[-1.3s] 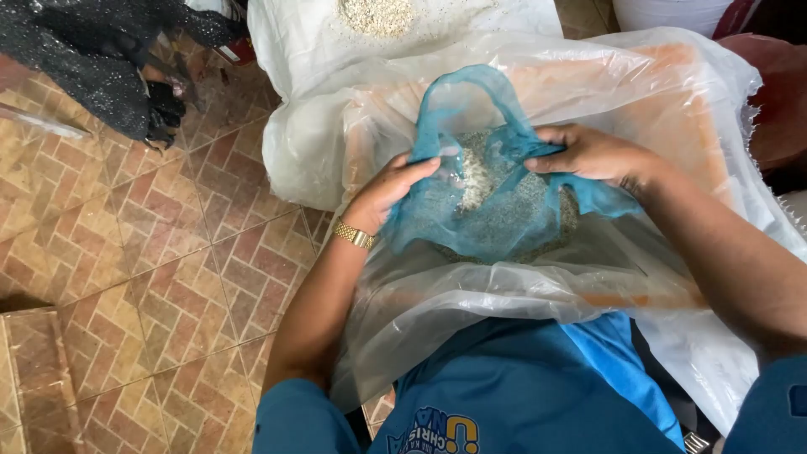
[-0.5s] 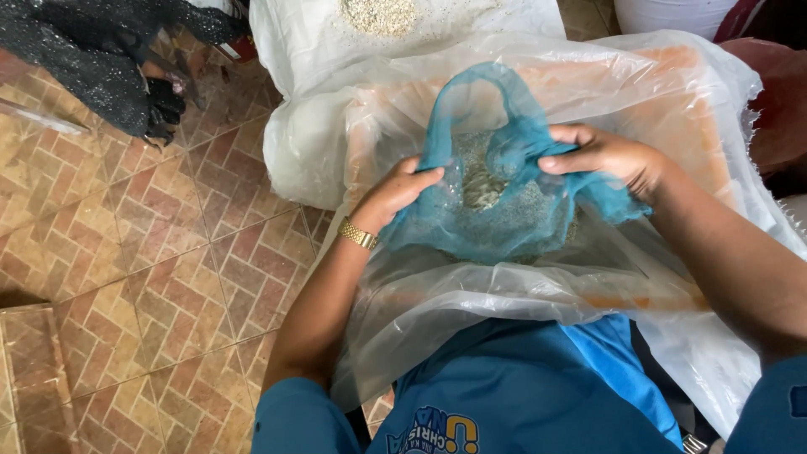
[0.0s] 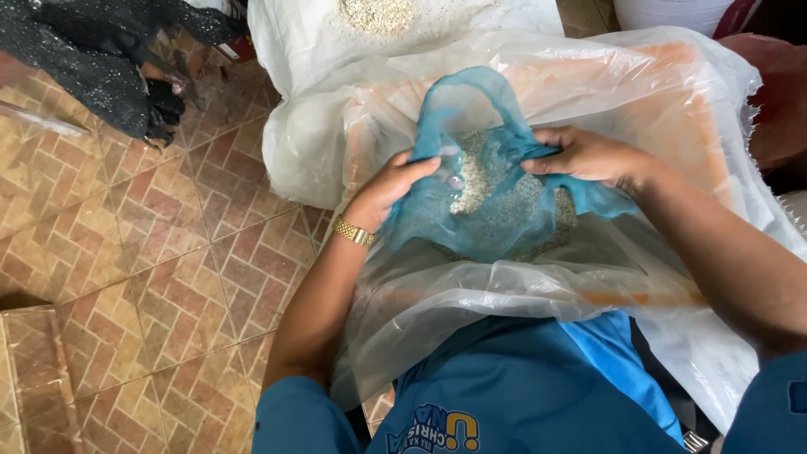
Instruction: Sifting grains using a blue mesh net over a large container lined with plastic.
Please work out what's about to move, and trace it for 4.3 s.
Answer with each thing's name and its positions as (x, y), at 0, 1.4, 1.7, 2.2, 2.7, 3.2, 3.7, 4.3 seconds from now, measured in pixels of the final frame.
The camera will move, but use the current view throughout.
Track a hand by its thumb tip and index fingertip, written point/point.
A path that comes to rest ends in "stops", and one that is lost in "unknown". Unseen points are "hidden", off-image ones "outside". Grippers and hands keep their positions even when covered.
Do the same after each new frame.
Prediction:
blue mesh net: (489, 183) (484, 179) (474, 181) (502, 178) (488, 183) (474, 181) (506, 176) (482, 180)
left hand: (452, 156)/(455, 152) (457, 153)/(459, 149) (442, 138)/(450, 128) (450, 173)/(443, 154) (456, 161)/(456, 150) (448, 142)/(456, 136) (445, 171)/(442, 153) (446, 154)/(450, 141)
right hand: (528, 160)/(515, 151) (523, 166)/(519, 163) (513, 181)/(518, 177) (539, 164)/(516, 139) (523, 167)/(509, 151) (515, 188)/(523, 179) (549, 160)/(524, 134) (522, 170)/(535, 170)

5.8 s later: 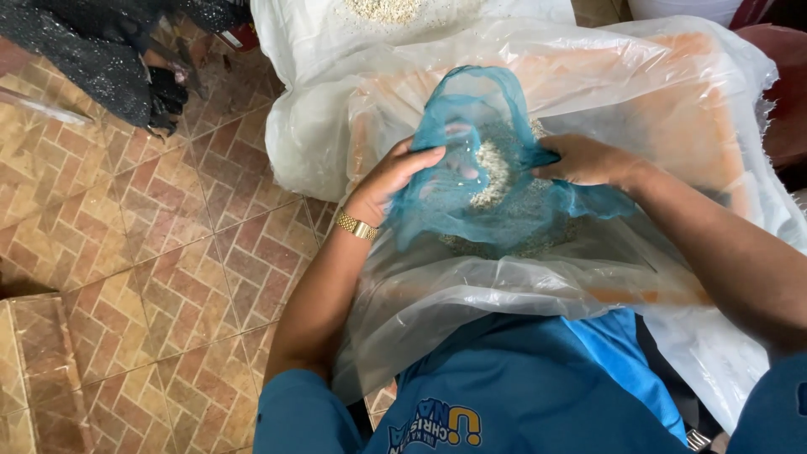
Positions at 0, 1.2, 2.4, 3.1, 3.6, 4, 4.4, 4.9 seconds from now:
blue mesh net: (483, 174) (493, 175) (517, 164) (482, 174) (518, 166) (502, 171) (486, 163) (525, 152)
small heap of coarse white grains: (492, 174) (478, 178) (470, 178) (492, 174) (478, 182) (478, 183) (489, 161) (486, 156)
left hand: (451, 147)/(458, 129) (457, 153)/(466, 144) (445, 168)/(450, 152) (439, 141)/(448, 129) (444, 168)/(453, 157) (446, 162)/(467, 151) (423, 130)/(446, 106) (441, 152)/(458, 148)
right hand: (531, 178)/(543, 169) (537, 159)/(527, 155) (570, 140)/(544, 118) (530, 178)/(541, 171) (571, 154)/(539, 135) (542, 160)/(522, 145) (532, 159)/(528, 140) (587, 126)/(550, 96)

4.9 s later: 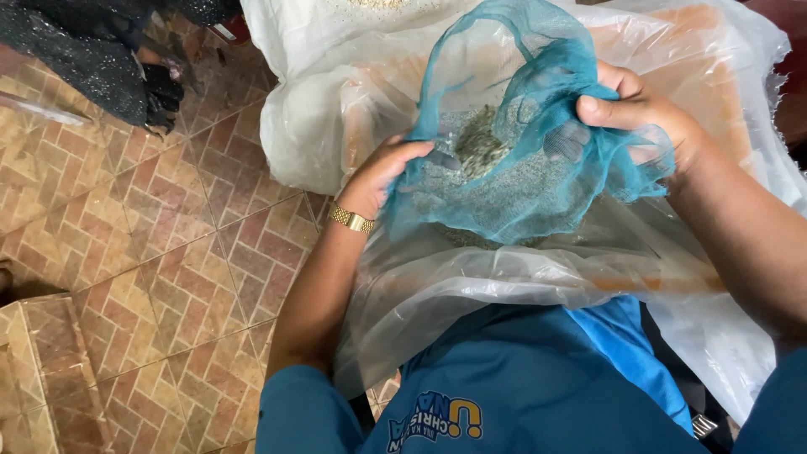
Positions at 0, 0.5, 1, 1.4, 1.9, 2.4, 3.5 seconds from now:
blue mesh net: (520, 141) (505, 144) (482, 158) (501, 154) (502, 154) (474, 160) (511, 162)
small heap of coarse white grains: (480, 146) (479, 151) (479, 155) (486, 158) (470, 167) (480, 172) (478, 186)
left hand: (434, 144)/(451, 139) (435, 138)/(455, 126) (439, 107)/(445, 100) (438, 145)/(453, 132) (439, 156)/(454, 141) (439, 121)/(446, 109) (438, 159)/(432, 165)
right hand: (582, 112)/(543, 81) (554, 122)/(527, 101) (521, 155)/(531, 152) (545, 142)/(516, 125) (542, 138)/(522, 128) (523, 161)/(522, 163) (502, 176)/(500, 175)

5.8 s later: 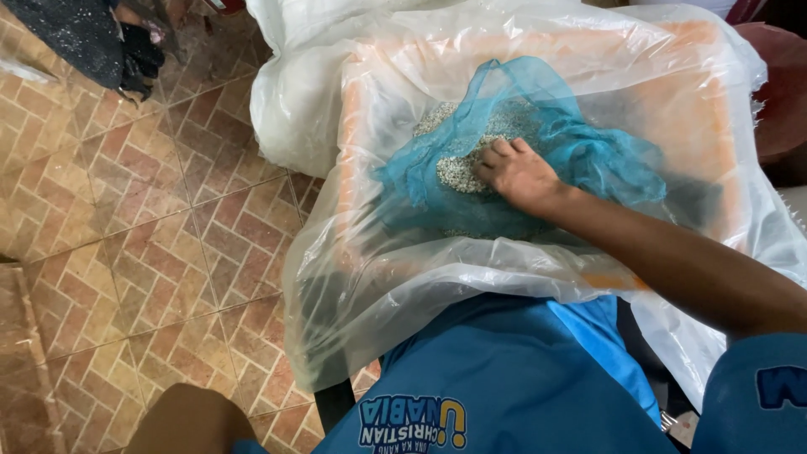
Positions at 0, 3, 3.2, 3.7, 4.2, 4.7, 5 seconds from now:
small heap of coarse white grains: (467, 169) (475, 168) (480, 171) (487, 166) (487, 160) (474, 164) (481, 154)
right hand: (484, 178)/(486, 175) (495, 163)/(505, 159) (500, 155)/(506, 154) (525, 139)/(511, 139) (502, 142)/(519, 138) (475, 166)/(455, 154) (481, 186)/(471, 170)

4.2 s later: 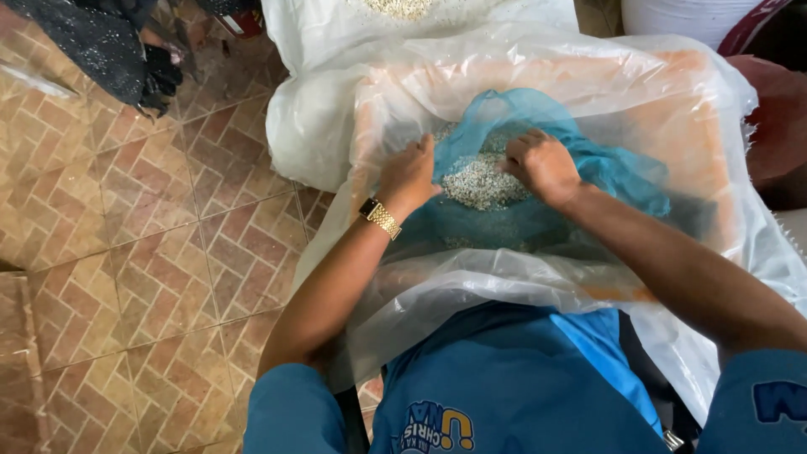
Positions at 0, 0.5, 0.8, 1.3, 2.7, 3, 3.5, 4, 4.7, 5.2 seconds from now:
left hand: (441, 191)/(425, 139) (413, 161)/(423, 138) (410, 157)/(424, 144) (429, 146)/(435, 126) (435, 150)/(436, 131) stops
right hand: (498, 165)/(514, 162) (473, 186)/(454, 175) (479, 206)/(469, 191) (494, 150)/(502, 148) (519, 146)/(519, 142) (496, 183)/(500, 161) (490, 158)/(495, 157) (497, 147)/(508, 141) (502, 177)/(495, 173) (501, 146)/(511, 140)

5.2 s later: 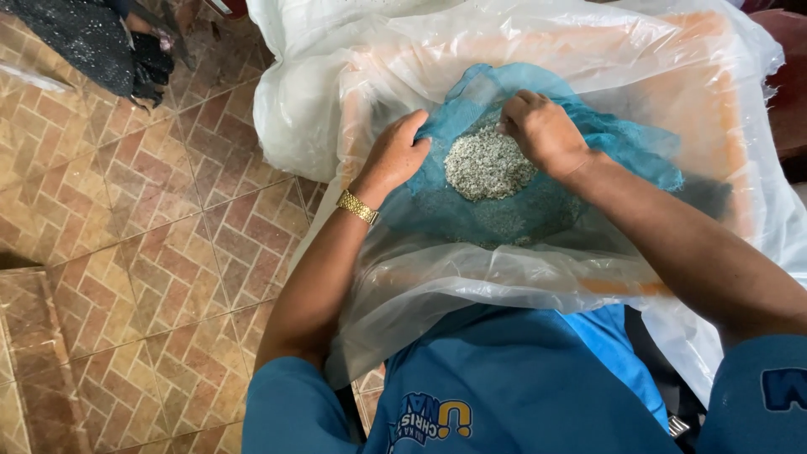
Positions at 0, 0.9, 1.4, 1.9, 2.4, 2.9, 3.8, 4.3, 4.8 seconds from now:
left hand: (427, 140)/(428, 121) (426, 141)/(428, 132) (425, 138)/(420, 141) (425, 140)/(425, 141) (426, 139)/(429, 124) (424, 139)/(428, 127) (424, 139)/(425, 139) (427, 140)/(430, 130) (426, 139)/(428, 122)
right hand: (497, 128)/(508, 122) (475, 186)/(469, 183) (506, 122)/(501, 120) (467, 185)/(451, 164) (494, 138)/(497, 130) (500, 134)/(509, 128) (513, 138)/(515, 132) (512, 183)/(509, 166) (497, 152)/(511, 152)

